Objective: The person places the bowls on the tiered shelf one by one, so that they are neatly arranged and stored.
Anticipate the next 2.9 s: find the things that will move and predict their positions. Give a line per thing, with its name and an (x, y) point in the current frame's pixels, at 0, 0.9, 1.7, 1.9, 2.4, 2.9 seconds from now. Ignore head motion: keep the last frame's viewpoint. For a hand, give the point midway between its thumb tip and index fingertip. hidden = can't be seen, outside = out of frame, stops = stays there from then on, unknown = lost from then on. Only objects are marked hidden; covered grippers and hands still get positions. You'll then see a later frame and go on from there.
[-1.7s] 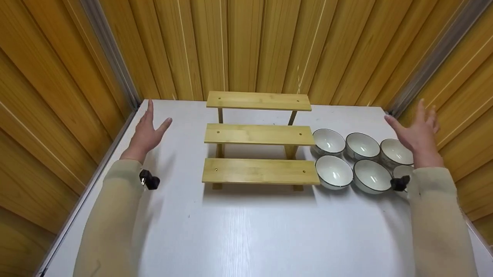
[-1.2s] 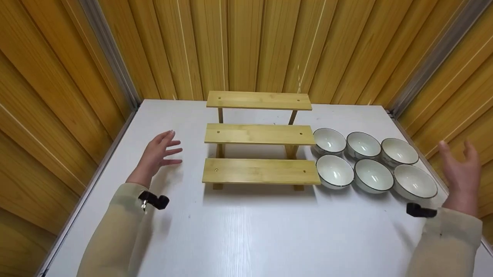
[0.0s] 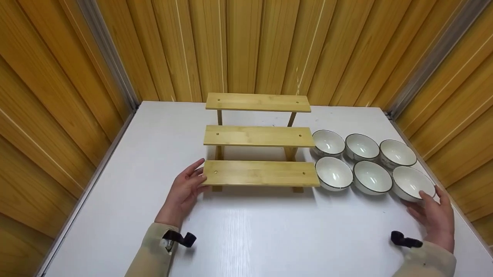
white bowl with dark rim: (413, 184) (413, 183) (416, 181) (415, 179) (419, 169) (399, 141)
right hand: (432, 190) (433, 190) (435, 188) (435, 186) (441, 176) (420, 143)

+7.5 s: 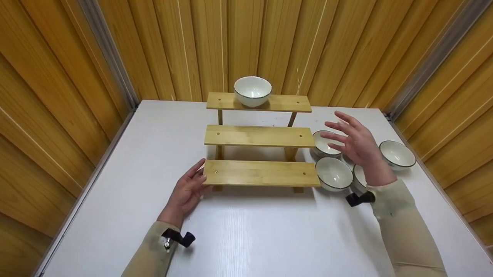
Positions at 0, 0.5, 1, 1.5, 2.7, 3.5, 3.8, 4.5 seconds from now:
white bowl with dark rim: (360, 178) (360, 178) (360, 178) (360, 178) (372, 179) (377, 161) (372, 148) (337, 110)
right hand: (340, 120) (384, 138) (413, 165) (400, 178) (390, 182) (396, 166) (391, 152) (355, 113)

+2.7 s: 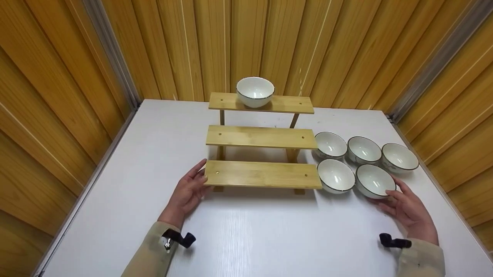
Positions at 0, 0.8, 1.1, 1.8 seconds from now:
white bowl with dark rim: (375, 182) (381, 165) (376, 151) (341, 113)
right hand: (392, 185) (399, 169) (394, 155) (358, 115)

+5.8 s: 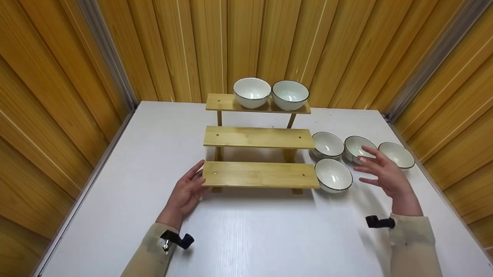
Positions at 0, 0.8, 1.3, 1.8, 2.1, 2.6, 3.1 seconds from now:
white bowl with dark rim: (333, 175) (332, 176) (333, 176) (339, 171) (343, 165) (336, 149) (310, 136)
right hand: (364, 155) (346, 174) (345, 174) (351, 169) (356, 163) (350, 149) (323, 133)

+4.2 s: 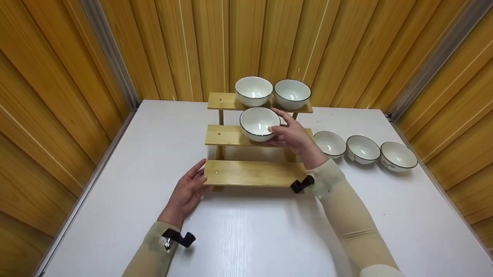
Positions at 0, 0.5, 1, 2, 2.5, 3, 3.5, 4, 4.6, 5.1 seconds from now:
right hand: (275, 122) (269, 122) (271, 122) (310, 130) (351, 134) (390, 144) (420, 158) (416, 162) (411, 163) (417, 158)

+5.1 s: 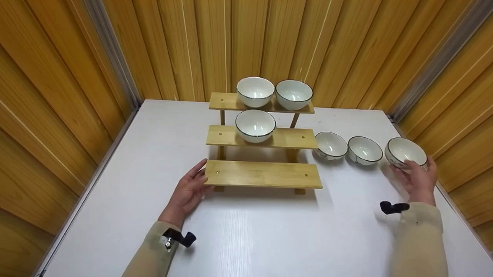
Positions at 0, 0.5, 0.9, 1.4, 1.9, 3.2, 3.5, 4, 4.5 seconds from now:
white bowl with dark rim: (405, 153) (401, 145) (384, 136) (356, 128) (323, 127) (295, 127) stops
right hand: (419, 160) (416, 150) (401, 139) (375, 130) (340, 126) (314, 127) (320, 129) (337, 132) (365, 138)

